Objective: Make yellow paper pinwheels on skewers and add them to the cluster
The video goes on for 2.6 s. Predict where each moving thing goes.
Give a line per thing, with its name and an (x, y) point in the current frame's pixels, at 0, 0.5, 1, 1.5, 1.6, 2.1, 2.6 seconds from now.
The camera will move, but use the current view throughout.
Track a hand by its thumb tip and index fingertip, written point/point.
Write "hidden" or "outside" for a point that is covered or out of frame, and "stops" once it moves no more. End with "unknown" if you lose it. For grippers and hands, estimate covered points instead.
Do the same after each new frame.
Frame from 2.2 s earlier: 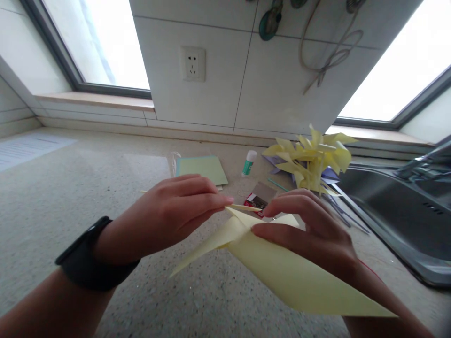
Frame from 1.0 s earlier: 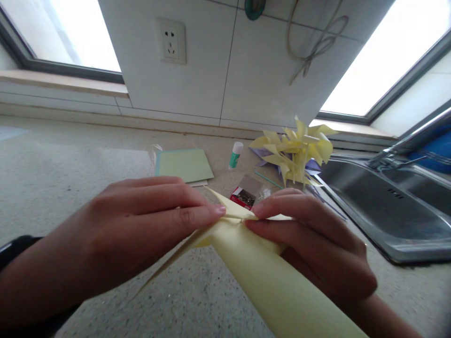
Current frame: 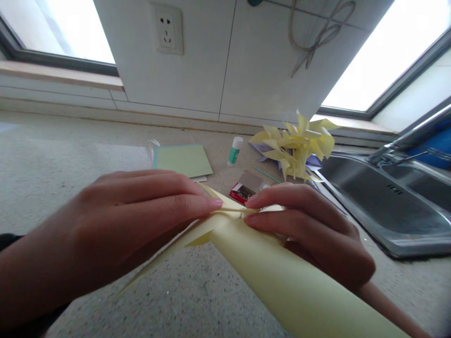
right hand: (266, 233)/(250, 226) (263, 234)/(251, 231) (257, 232)/(250, 232) (267, 225)/(256, 238) (263, 230)/(257, 240) (263, 224)/(257, 240) (261, 230)/(259, 236)

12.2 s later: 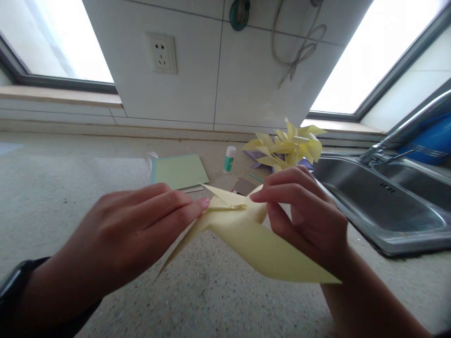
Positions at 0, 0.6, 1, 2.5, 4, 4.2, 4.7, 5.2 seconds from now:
yellow pinwheel paper sheet: (243, 225) (248, 235) (248, 238) (240, 172) (262, 172) (263, 175) (260, 180) (260, 182)
wooden skewer: (213, 208) (214, 215) (219, 220) hidden (214, 199) (215, 201) stops
left hand: (188, 225)/(203, 213) (190, 233)/(205, 220) (189, 235)/(208, 222) (214, 213)/(217, 212) (205, 210)/(210, 203) (205, 211)/(211, 203) (202, 215)/(211, 204) (198, 220)/(212, 206)
right hand: (265, 205)/(251, 202) (244, 216)/(245, 214) (244, 217)/(244, 223) (267, 168)/(263, 167) (288, 172)/(263, 172) (270, 177)/(258, 173) (262, 180)/(254, 175) (261, 185)/(258, 178)

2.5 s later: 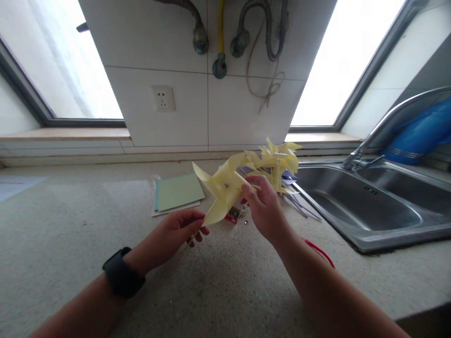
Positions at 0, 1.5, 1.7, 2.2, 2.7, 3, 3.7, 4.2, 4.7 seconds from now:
yellow pinwheel paper sheet: (225, 188) (241, 188) (243, 189) (241, 194) (242, 195) (244, 196) (244, 191) (246, 191) (242, 188)
left hand: (205, 222)/(209, 223) (198, 220)/(202, 215) (197, 221)/(202, 214) (196, 224)/(202, 215) (193, 228)/(203, 217) (194, 231)/(204, 219) (198, 228)/(203, 218) (201, 233)/(206, 223) (196, 226)/(203, 214)
right hand: (242, 184)/(243, 183) (251, 187)/(238, 188) (242, 191)/(236, 189) (237, 194)/(234, 190) (237, 198)/(238, 192) (237, 198)/(239, 191) (236, 196)/(237, 186) (238, 198)/(239, 190) (244, 189)/(238, 185)

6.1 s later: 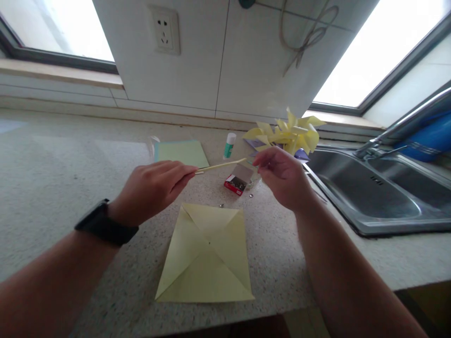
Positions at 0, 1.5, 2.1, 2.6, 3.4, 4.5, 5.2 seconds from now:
wooden skewer: (199, 170) (203, 177) (203, 179) (203, 179) (204, 178) (179, 174) (175, 184)
left hand: (192, 180)/(194, 174) (195, 188)/(200, 179) (194, 189)/(201, 182) (192, 190)/(200, 182) (191, 189)/(199, 182) (172, 179)/(171, 178) (175, 183)/(174, 181)
right hand: (259, 171)/(257, 165) (246, 171)/(245, 165) (244, 174)/(244, 169) (245, 175)/(244, 173) (246, 175)/(246, 176) (232, 204)/(229, 207) (250, 265)/(234, 251)

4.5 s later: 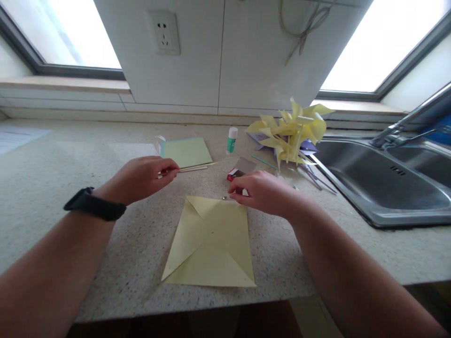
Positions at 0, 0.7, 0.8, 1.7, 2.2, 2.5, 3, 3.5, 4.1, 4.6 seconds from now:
yellow pinwheel paper sheet: (212, 237) (212, 237) (212, 237) (212, 237) (205, 287) (199, 291) (189, 304) (192, 305) (209, 296) (209, 296)
wooden skewer: (183, 169) (180, 180) stops
metal thumbtack: (224, 198) (224, 198) (224, 198) (224, 198) (224, 198) (224, 198) (224, 198) (228, 189) (234, 191) (232, 190)
left hand: (176, 173)/(176, 173) (179, 177)/(179, 176) (180, 177)/(180, 175) outside outside outside outside outside outside outside
right hand: (234, 196)/(231, 199) (251, 252)/(236, 239) (250, 253)/(235, 241) (268, 333)/(243, 301) outside outside (227, 205)/(229, 194) (225, 196)/(229, 187) (231, 196)/(234, 185) (231, 197)/(232, 188)

